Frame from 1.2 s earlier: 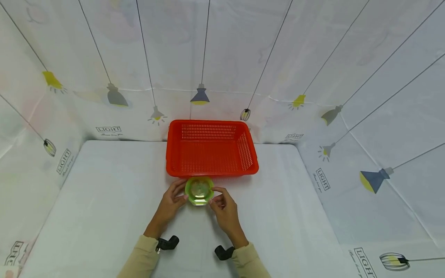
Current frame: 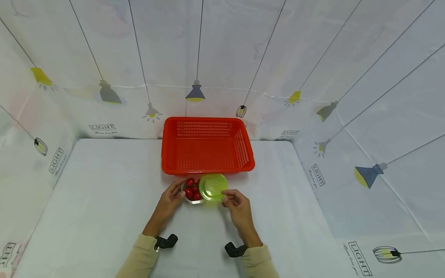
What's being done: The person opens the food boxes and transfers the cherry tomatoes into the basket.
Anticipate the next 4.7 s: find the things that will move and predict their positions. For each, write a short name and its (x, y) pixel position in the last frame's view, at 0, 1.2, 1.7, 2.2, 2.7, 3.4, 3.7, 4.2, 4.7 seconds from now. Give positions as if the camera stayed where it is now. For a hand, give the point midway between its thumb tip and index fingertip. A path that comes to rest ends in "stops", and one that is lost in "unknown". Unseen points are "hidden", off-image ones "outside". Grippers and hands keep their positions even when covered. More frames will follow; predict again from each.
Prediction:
green round plastic lid: (213, 187) (223, 191) stops
right hand: (228, 194) (239, 196) (237, 192) (213, 184) (199, 187) (195, 189) stops

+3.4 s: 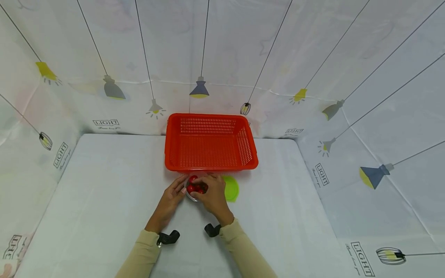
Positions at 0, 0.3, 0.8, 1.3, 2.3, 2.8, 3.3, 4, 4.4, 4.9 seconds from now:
red cherry tomato: (197, 186) (197, 186) (196, 186) (196, 185) (197, 183) (200, 176) (204, 163) (207, 153) (206, 150) (204, 146)
right hand: (198, 187) (197, 185) (198, 186) (198, 186) (202, 181) (205, 175) (209, 164) (212, 154) (212, 151) (211, 148)

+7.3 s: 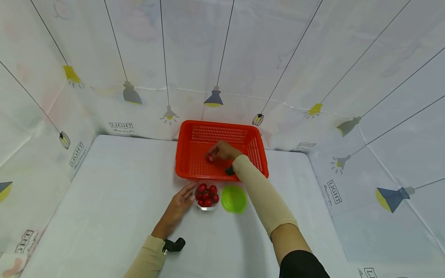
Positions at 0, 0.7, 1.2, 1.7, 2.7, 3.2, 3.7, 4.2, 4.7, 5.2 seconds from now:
right hand: (215, 157) (216, 148) (216, 147) (220, 151) (214, 183) (213, 188) stops

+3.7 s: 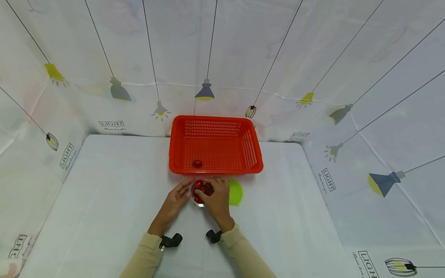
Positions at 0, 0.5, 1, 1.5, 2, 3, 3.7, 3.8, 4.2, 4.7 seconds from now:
red cherry tomato: (198, 184) (198, 184) (198, 184) (199, 183) (201, 180) (209, 161) (213, 153) (214, 151) (215, 148) (214, 144)
right hand: (205, 184) (203, 184) (204, 183) (205, 182) (207, 179) (214, 162) (219, 152) (219, 151) (220, 148) (220, 144)

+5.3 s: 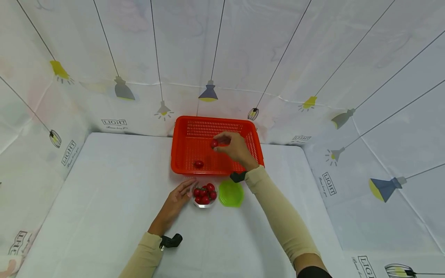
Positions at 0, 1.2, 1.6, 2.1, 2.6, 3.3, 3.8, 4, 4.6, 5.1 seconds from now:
red cherry tomato: (214, 144) (209, 147) (208, 149) (206, 153) stops
right hand: (219, 144) (214, 147) (213, 149) (212, 153) (212, 153) (214, 141) (215, 144) (216, 149) (216, 170) (212, 180)

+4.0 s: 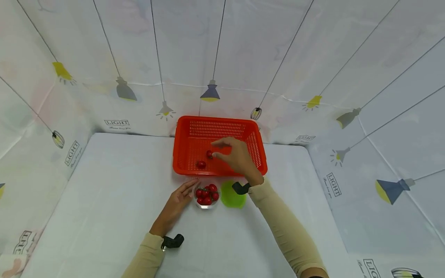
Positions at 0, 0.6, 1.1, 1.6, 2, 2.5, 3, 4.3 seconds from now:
red cherry tomato: (206, 193) (206, 193) (206, 193) (206, 193) (205, 193) (205, 192) (204, 192) (216, 162)
right hand: (218, 150) (218, 171) (214, 181) (211, 190) (211, 189) (210, 190) (212, 188) (226, 158)

